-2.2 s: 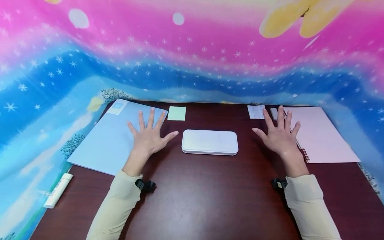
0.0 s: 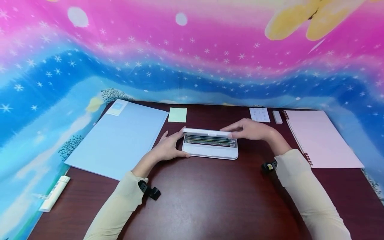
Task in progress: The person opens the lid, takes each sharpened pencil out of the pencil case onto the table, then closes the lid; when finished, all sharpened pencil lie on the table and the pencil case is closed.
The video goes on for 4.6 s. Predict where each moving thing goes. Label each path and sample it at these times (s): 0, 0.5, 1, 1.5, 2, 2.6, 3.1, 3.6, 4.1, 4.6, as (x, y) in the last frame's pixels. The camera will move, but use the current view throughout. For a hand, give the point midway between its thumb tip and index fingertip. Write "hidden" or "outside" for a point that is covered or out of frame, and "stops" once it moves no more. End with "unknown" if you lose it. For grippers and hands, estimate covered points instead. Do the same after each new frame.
teal striped pencil: hidden hidden hidden hidden hidden hidden (212, 136) (231, 132) (249, 131) (262, 133)
right hand: (221, 132) (221, 115) (215, 121) (216, 121) (223, 139) (219, 143) (226, 138) (244, 132) (262, 131) (274, 134)

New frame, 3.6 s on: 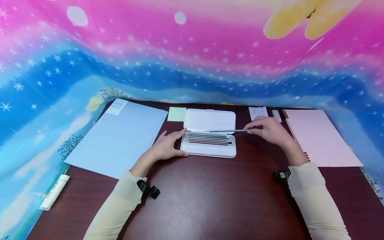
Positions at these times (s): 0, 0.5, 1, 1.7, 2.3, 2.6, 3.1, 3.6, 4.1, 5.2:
teal striped pencil: (230, 131) (247, 130) (260, 132) (259, 134) stops
right hand: (243, 131) (261, 130) (273, 133) (270, 136) (269, 135) (268, 130) (248, 124) (222, 140) (217, 145) (216, 142)

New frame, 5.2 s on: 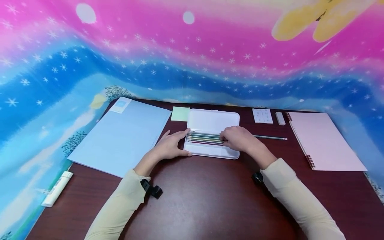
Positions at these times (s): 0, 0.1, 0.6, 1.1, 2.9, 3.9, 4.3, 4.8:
teal striped pencil: hidden hidden (208, 135) (211, 132) (264, 136) stops
right hand: (219, 143) (219, 142) (222, 139) (229, 135) (276, 140) (275, 141) (274, 141) (280, 130)

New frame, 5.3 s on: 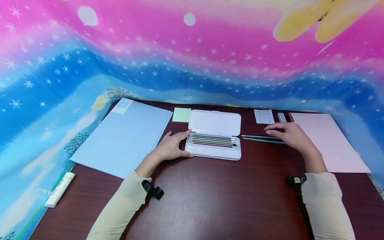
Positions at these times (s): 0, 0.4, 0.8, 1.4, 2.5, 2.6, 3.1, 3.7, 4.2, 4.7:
yellow pencil: hidden hidden hidden (212, 145) (237, 134) (242, 134) (253, 134) (262, 138) (266, 143) (265, 143)
right hand: (261, 131) (231, 142) (225, 145) (219, 146) (245, 135) (248, 135) (259, 135) (271, 140) (271, 143) (269, 144)

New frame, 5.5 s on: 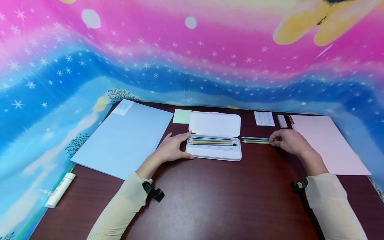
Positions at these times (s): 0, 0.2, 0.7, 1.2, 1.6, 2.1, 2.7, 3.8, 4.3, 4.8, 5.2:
orange-yellow pencil: hidden hidden hidden hidden (210, 142) (213, 143) (218, 141) (259, 138) (264, 142) stops
right hand: (267, 142) (260, 138) (236, 137) (225, 141) (223, 143) (222, 144) (231, 140) (270, 141) (274, 144) (278, 145) (277, 147)

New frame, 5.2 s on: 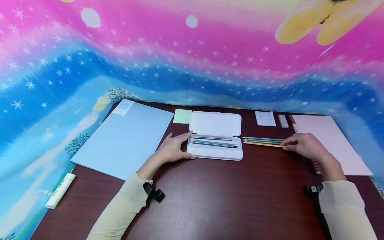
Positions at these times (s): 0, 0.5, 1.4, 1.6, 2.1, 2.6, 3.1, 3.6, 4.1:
right hand: (278, 147) (277, 146) (277, 144) (278, 144) (274, 140) (245, 139) (225, 146) stops

